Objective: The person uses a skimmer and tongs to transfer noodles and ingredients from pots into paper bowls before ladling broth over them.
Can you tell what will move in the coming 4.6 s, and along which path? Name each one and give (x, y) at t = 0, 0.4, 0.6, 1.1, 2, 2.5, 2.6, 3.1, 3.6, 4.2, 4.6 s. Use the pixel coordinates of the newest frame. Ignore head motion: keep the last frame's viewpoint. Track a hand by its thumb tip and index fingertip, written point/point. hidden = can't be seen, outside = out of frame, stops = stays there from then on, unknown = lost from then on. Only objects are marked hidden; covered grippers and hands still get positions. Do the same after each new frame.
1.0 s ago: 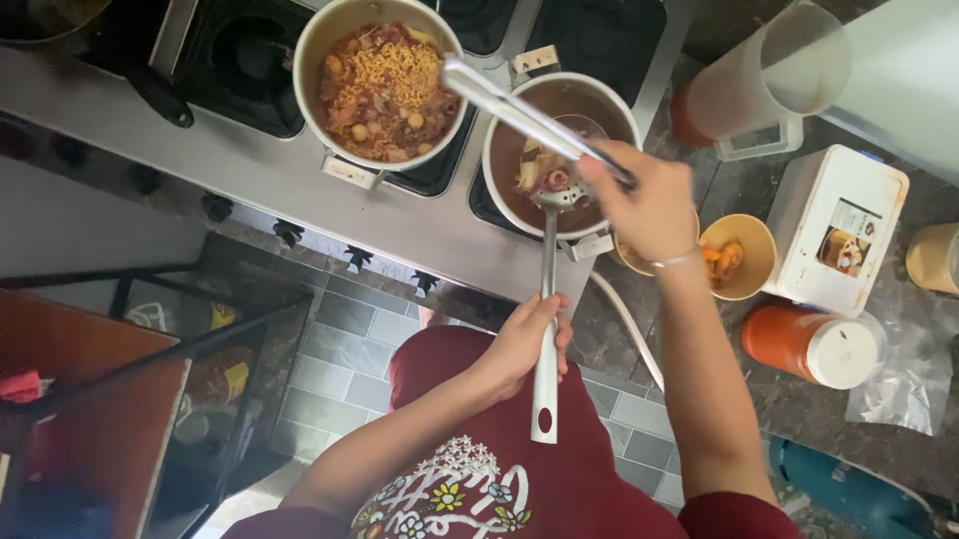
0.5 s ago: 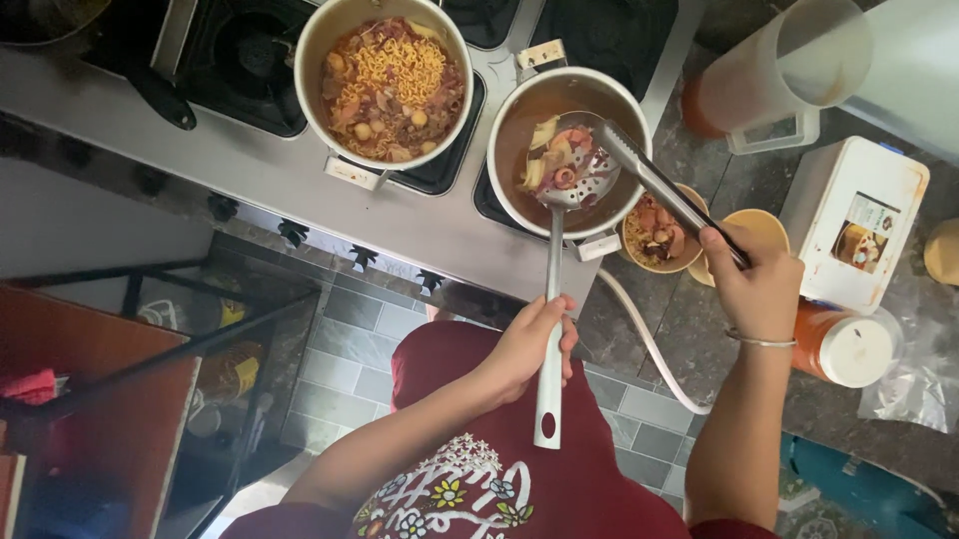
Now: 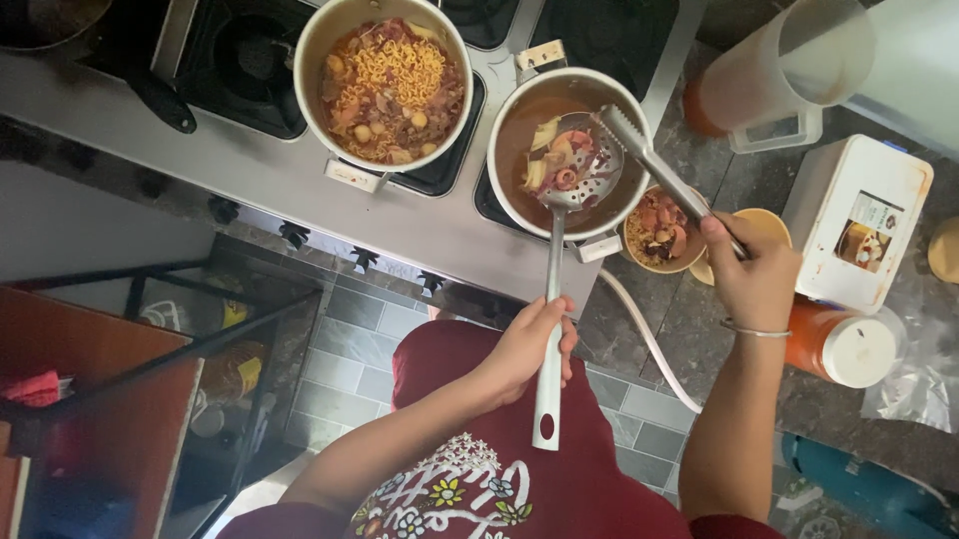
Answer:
metal skimmer: (554, 266) (552, 268) (551, 265) (550, 268) (556, 250) (617, 274) (641, 283) (639, 277) (679, 301) (546, 148) (533, 147)
metal tongs with black grips: (671, 180) (589, 133) (648, 176) (632, 202) (775, 266) (781, 309) (787, 315) (779, 332) (776, 311) (732, 218) (714, 237)
scoop of meat, seafood and cabbage: (559, 159) (551, 163) (548, 157) (556, 157) (608, 135) (710, 174) (727, 198) (719, 225) stops
small round fish ball: hidden hidden hidden hidden hidden (569, 119) (569, 119) (569, 119) (569, 119) (585, 131) (595, 138)
left hand: (559, 301)/(575, 310) (556, 301)/(572, 309) (555, 300)/(572, 308) (556, 301)/(571, 310) (545, 304)/(560, 313) (597, 314)/(607, 327) (617, 309)/(628, 326) (617, 283)/(623, 285) (636, 313)/(641, 337) (506, 226)/(514, 178) (489, 218)/(499, 170)
right hand: (704, 222)/(718, 216) (634, 185)/(645, 173) (685, 220)/(696, 207) (665, 238)/(680, 213) (778, 326)/(781, 315) (780, 364)/(776, 354) (784, 368)/(781, 359) (781, 376)/(777, 369) (780, 355)/(778, 352) (747, 272)/(755, 261) (731, 287)/(739, 276)

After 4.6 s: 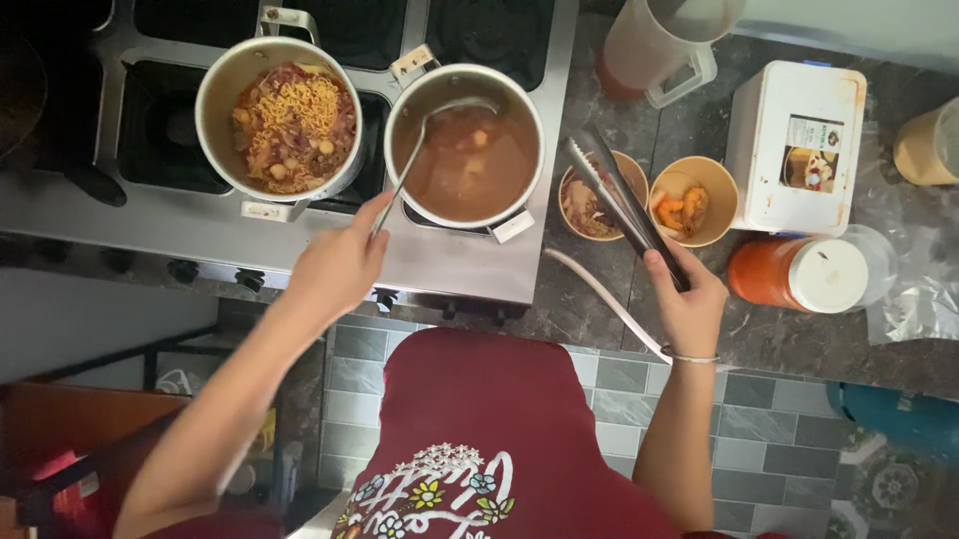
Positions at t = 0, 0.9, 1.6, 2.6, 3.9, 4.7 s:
metal skimmer: (411, 162) (376, 214) (369, 198) (465, 178) (576, 204) (577, 210)
metal tongs with black grips: (626, 207) (654, 218) (594, 203) (687, 224) (702, 276) (605, 343)
scoop of cabbage and noodles: hidden (463, 179) (459, 144) (599, 117) (694, 189) (694, 189)
small round fish ball: (479, 138) (483, 160) (477, 109) (513, 121) (562, 335) (561, 329)
left hand: (384, 238)/(386, 191) (330, 234)/(356, 215) (311, 233)/(349, 208) (412, 217)/(443, 183) (538, 272)/(559, 224) (538, 278)/(563, 228)
right hand: (650, 254)/(664, 240) (675, 267)/(680, 256) (623, 245)/(634, 227) (706, 272)/(718, 263) (716, 317)/(724, 313) (624, 357)/(632, 346)

